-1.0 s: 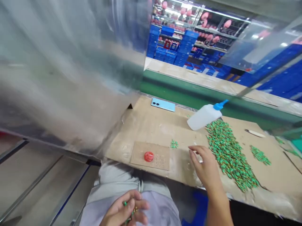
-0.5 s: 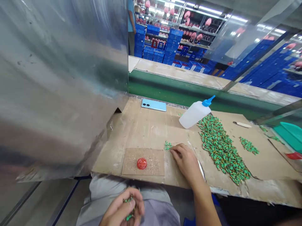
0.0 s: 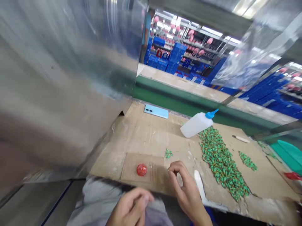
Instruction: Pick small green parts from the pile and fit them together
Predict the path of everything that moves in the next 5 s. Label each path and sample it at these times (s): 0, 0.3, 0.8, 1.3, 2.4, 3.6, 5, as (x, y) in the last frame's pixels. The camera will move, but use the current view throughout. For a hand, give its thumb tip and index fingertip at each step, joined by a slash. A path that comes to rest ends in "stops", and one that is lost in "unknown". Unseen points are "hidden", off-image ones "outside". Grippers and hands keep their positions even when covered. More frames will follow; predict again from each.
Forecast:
handful of small green and brass parts: hidden (137, 204) (129, 209) (132, 211) (129, 205) (119, 193) (136, 201)
small green part: (166, 165) (161, 173) (148, 193) (148, 194) (147, 194) (150, 169) (169, 180)
left hand: (150, 188)/(155, 199) (150, 188)/(157, 193) (146, 193)/(154, 195) (146, 197)/(150, 213) (145, 192)/(147, 205) (134, 186)/(135, 191) (140, 191)/(140, 198)
right hand: (172, 170)/(170, 176) (156, 192)/(153, 194) (153, 192)/(148, 193) (150, 194)/(147, 195) (151, 194)/(146, 196) (153, 172)/(152, 176) (168, 183)/(168, 187)

